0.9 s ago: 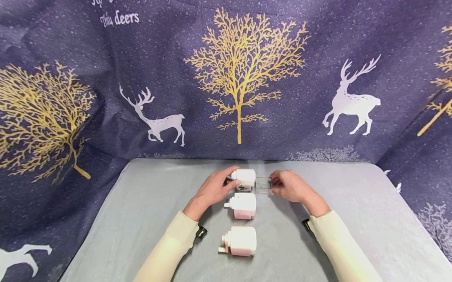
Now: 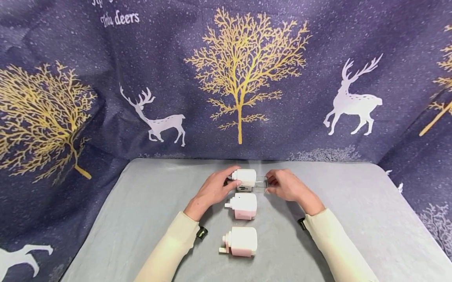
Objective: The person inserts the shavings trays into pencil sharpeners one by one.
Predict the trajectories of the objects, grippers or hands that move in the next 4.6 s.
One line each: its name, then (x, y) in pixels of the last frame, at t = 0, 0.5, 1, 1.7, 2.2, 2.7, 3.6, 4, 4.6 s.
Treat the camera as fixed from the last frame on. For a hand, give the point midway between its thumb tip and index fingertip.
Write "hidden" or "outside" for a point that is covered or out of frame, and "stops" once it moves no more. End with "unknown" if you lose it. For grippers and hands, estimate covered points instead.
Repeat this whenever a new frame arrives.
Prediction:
right hand: (266, 186) (264, 185) (261, 184) (257, 185) (256, 186) (254, 186) stops

